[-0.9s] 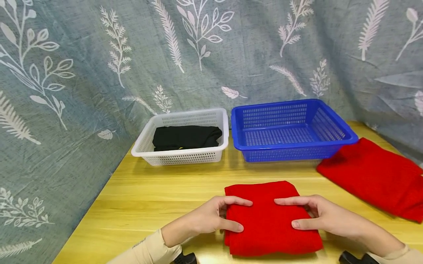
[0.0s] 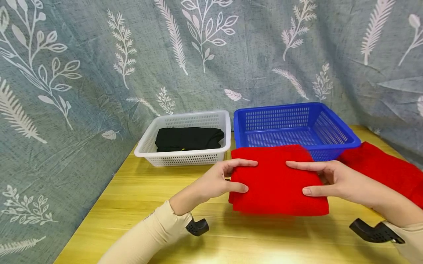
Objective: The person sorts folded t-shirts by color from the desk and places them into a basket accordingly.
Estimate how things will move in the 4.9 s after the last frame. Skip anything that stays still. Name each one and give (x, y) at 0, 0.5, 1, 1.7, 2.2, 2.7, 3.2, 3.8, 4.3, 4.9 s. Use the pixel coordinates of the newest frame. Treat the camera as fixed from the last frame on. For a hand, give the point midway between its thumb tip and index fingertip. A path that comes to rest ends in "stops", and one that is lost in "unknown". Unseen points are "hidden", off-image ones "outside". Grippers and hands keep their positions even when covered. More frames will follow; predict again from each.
folded red t-shirt: (277, 180) (279, 158) (282, 142) (283, 131) (284, 126) (282, 124) (284, 126) (285, 127) (285, 138) (285, 138)
left hand: (256, 175) (261, 154) (264, 139) (268, 128) (268, 123) (266, 123) (268, 126) (269, 128) (266, 128) (276, 131)
right hand: (297, 173) (299, 152) (300, 138) (300, 126) (299, 121) (296, 120) (299, 123) (300, 124) (309, 124) (311, 124)

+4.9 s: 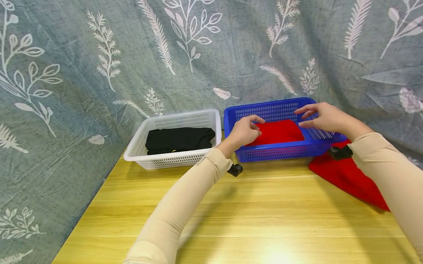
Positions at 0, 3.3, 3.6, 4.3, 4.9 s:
folded red t-shirt: (356, 178) (367, 183) (358, 186) (335, 193) (315, 198)
left hand: (265, 128) (321, 183) (320, 183) (300, 184) (286, 183)
right hand: (299, 120) (364, 164) unknown

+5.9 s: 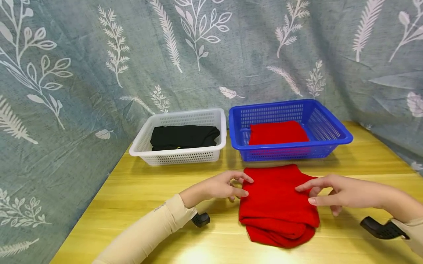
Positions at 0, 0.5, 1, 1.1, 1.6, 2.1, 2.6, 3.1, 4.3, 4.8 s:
folded red t-shirt: (279, 205) (278, 204) (275, 204) (275, 204) (269, 202) (264, 202) (264, 202) (264, 203) (269, 180) (273, 154)
left hand: (254, 188) (249, 190) (252, 191) (253, 191) (256, 193) (255, 194) (256, 194) (251, 197) (250, 174) (255, 153)
right hand: (305, 194) (307, 193) (303, 191) (302, 190) (291, 190) (284, 191) (282, 194) (284, 196) (294, 172) (299, 147)

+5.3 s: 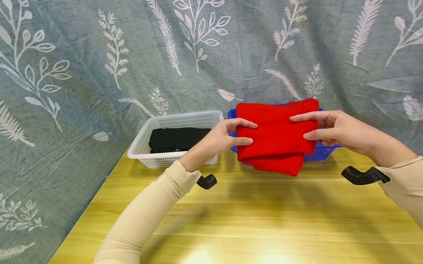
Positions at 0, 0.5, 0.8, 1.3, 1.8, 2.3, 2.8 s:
folded red t-shirt: (276, 135) (277, 122) (279, 121) (277, 100) (275, 109) (276, 123) (276, 127)
left hand: (259, 134) (262, 121) (266, 117) (264, 102) (264, 112) (261, 125) (259, 127)
right hand: (299, 128) (298, 114) (299, 108) (298, 92) (294, 101) (294, 115) (294, 118)

